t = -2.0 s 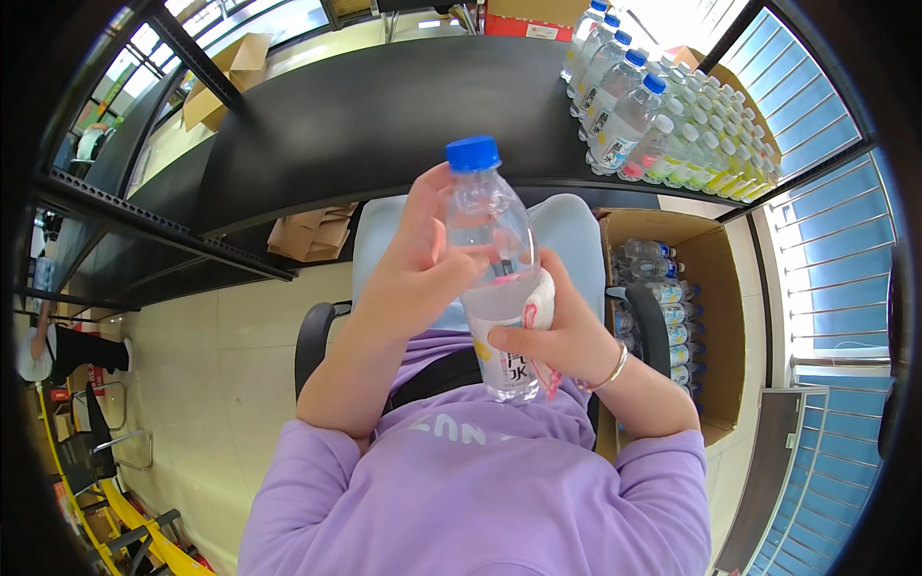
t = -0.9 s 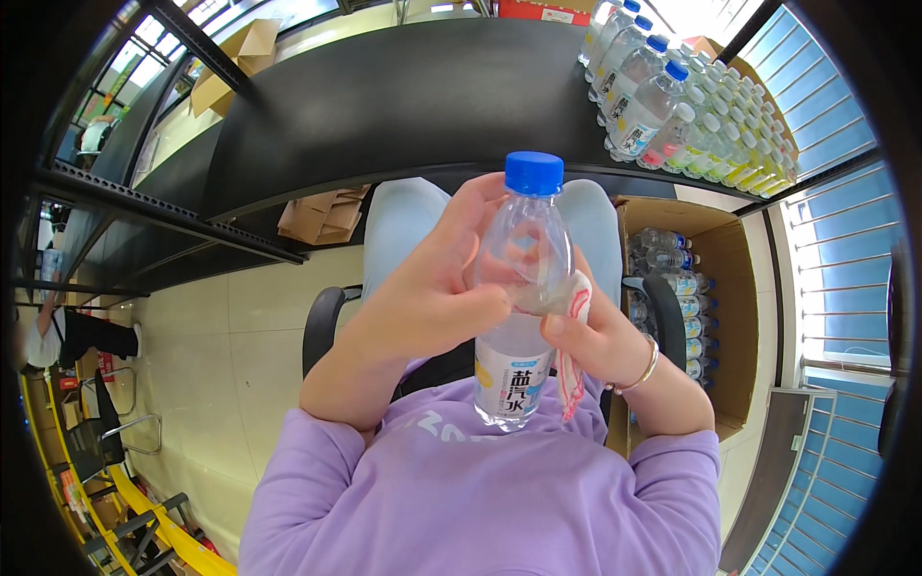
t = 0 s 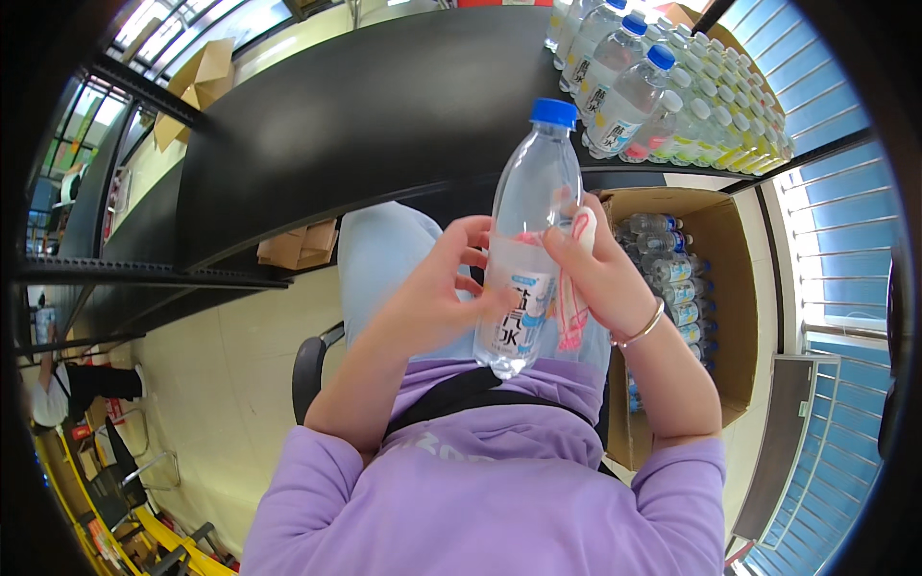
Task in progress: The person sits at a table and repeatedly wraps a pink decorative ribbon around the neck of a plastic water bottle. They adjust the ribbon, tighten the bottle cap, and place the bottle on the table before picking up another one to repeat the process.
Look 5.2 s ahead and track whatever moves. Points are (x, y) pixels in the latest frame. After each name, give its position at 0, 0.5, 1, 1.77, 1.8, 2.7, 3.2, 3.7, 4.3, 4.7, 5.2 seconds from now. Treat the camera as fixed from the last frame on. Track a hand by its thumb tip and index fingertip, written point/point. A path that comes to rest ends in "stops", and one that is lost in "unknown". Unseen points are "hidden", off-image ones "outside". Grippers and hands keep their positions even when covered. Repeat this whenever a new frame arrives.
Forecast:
clear bottle with blue cap: (532, 238) (524, 71) (508, 64) (519, 25) (521, 23) (540, 2) (552, 1) outside outside outside outside
pink and white cloth: (575, 276) (534, 176) (509, 136) (512, 108) (513, 105) (517, 85) (515, 80) (515, 73) (512, 73) (510, 73) (477, 89)
left hand: (514, 302)/(498, 223) (503, 205)/(469, 132) (489, 150)/(467, 105) (497, 93)/(476, 57) (499, 90)/(479, 54) (515, 63)/(500, 36) (529, 47)/(505, 24) (532, 43)/(507, 23) (534, 41)/(508, 19) (529, 42)/(502, 22) (470, 82)/(469, 84)
right hand: (545, 230)/(546, 203) (499, 189)/(516, 119) (484, 142)/(499, 102) (498, 92)/(516, 65) (499, 89)/(518, 63) (517, 67)/(540, 53) (522, 46)/(542, 47) (530, 34)/(544, 43) (529, 32)/(540, 44) (526, 34)/(541, 44) (487, 65)/(511, 57)

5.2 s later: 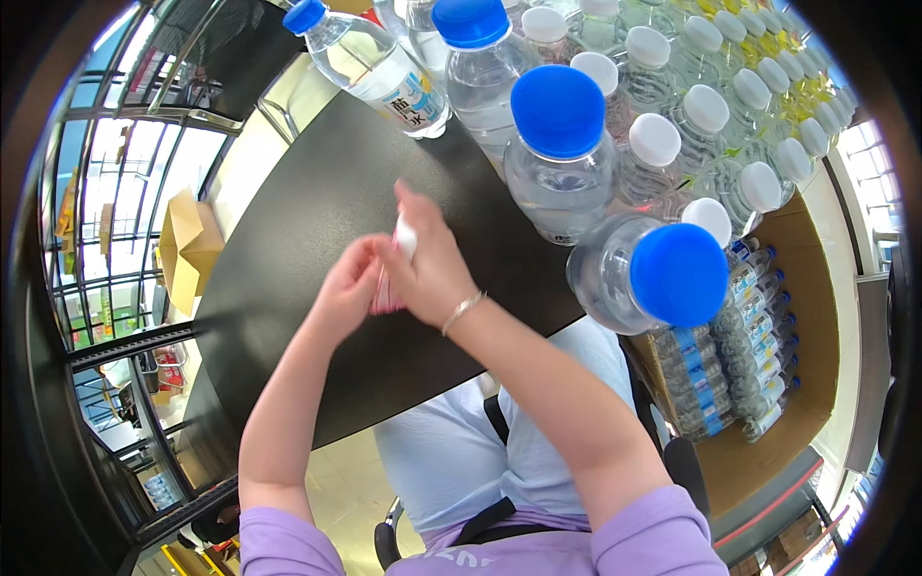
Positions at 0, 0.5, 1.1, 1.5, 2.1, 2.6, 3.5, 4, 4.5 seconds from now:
pink and white cloth: (395, 266) (360, 383) (717, 318) (763, 329) (710, 277) (712, 293) (738, 272) (732, 280) (725, 323)
clear bottle with blue cap: hidden hidden (742, 278) (742, 278) (742, 278) (742, 278) (724, 285) (719, 290) (717, 302)
left hand: (383, 256)/(389, 239) (374, 391)/(374, 372) (528, 442)/(535, 419) (645, 397)/(650, 378) (693, 349)/(688, 343) (686, 315)/(679, 308) (705, 310)/(675, 301) (691, 323)/(675, 298) (701, 333)/(683, 321)
right hand: (379, 244)/(407, 186) (356, 429)/(353, 355) (721, 329)/(717, 319) (754, 333)/(762, 324) (705, 294)/(717, 273) (713, 306)/(721, 288) (721, 284)/(741, 271) (715, 291)/(739, 278) (724, 323)/(720, 313)

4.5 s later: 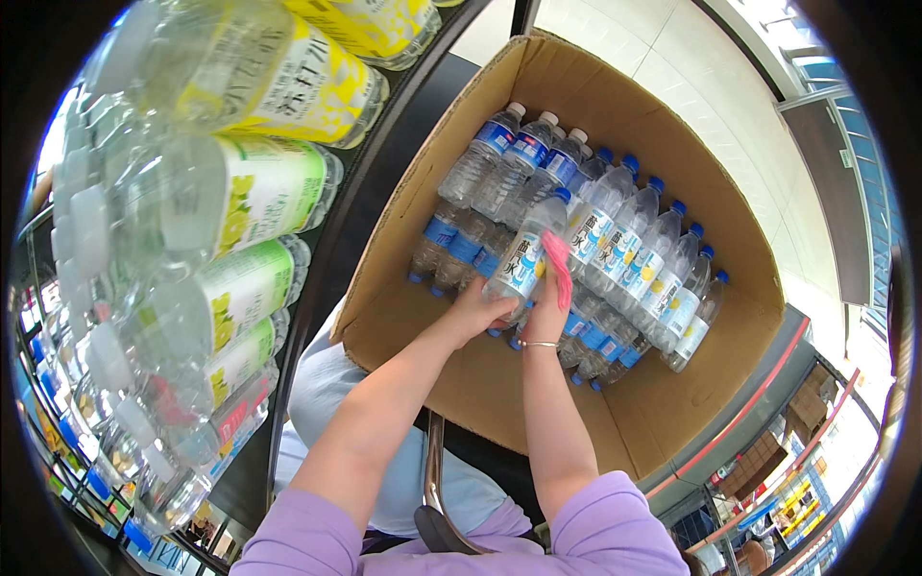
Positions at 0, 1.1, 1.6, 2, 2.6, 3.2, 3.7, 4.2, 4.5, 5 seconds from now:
pink and white cloth: (558, 266) outside outside outside outside outside outside outside outside outside
clear bottle with blue cap: (527, 252) outside outside outside outside outside outside outside outside outside
left hand: (516, 301)/(501, 285) outside/(361, 554) outside outside outside outside outside outside outside outside
right hand: (553, 270)/(547, 255) outside/(401, 533) outside outside outside outside outside outside outside outside

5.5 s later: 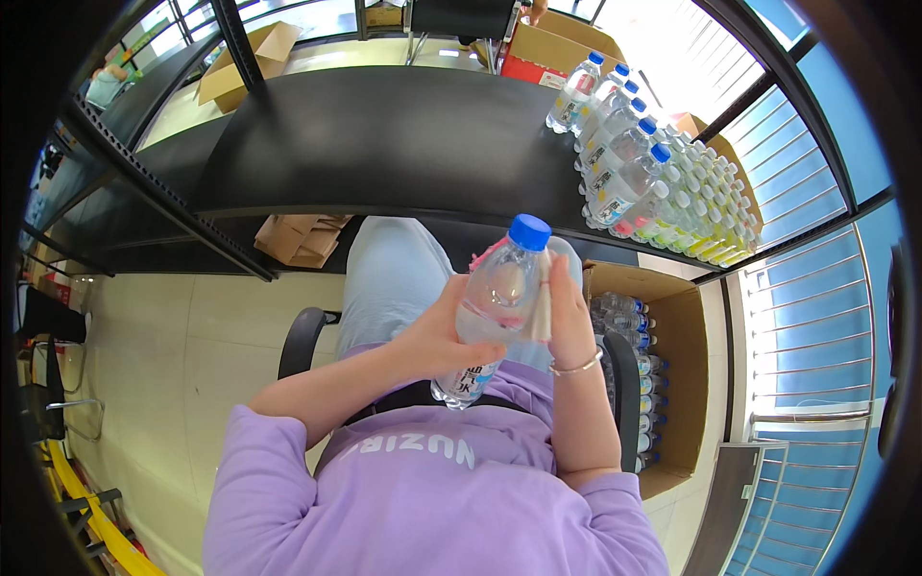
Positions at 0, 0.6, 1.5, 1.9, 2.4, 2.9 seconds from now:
pink and white cloth: (536, 300) (520, 274) (578, 266) (570, 258) (569, 252) (567, 246)
clear bottle with blue cap: (494, 311) (496, 312) (546, 306) (549, 318) stops
left hand: (500, 353)/(486, 290) (502, 356)/(490, 289) (508, 386)/(496, 297) (500, 424)/(520, 330) (499, 427)/(523, 335) (511, 409)/(514, 318)
right hand: (559, 258)/(524, 259) (544, 291)/(524, 240) (616, 251)/(601, 228) (640, 262)/(579, 223) (643, 291)/(576, 220) (598, 271)/(575, 229)

